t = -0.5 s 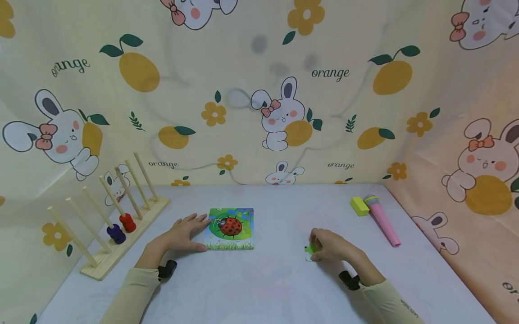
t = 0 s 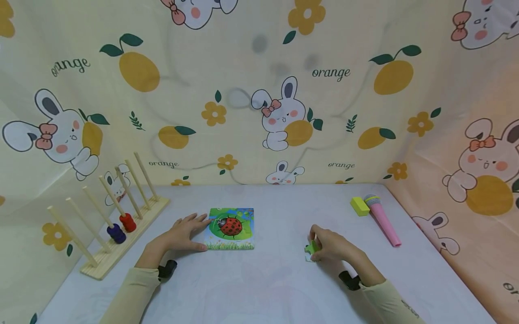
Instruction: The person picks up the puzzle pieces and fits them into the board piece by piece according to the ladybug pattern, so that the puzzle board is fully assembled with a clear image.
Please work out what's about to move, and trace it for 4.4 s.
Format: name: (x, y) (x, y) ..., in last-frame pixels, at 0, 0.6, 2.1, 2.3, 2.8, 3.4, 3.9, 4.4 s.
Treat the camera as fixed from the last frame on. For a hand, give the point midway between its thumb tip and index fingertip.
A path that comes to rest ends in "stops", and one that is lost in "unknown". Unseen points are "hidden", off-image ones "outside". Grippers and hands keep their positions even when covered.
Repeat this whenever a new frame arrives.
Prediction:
small green puzzle piece: (311, 248) (286, 239) (245, 223) (245, 224) (245, 230) stops
right hand: (316, 250) (293, 239) (250, 229) (251, 231) (249, 235) (248, 237) (248, 237) (248, 247)

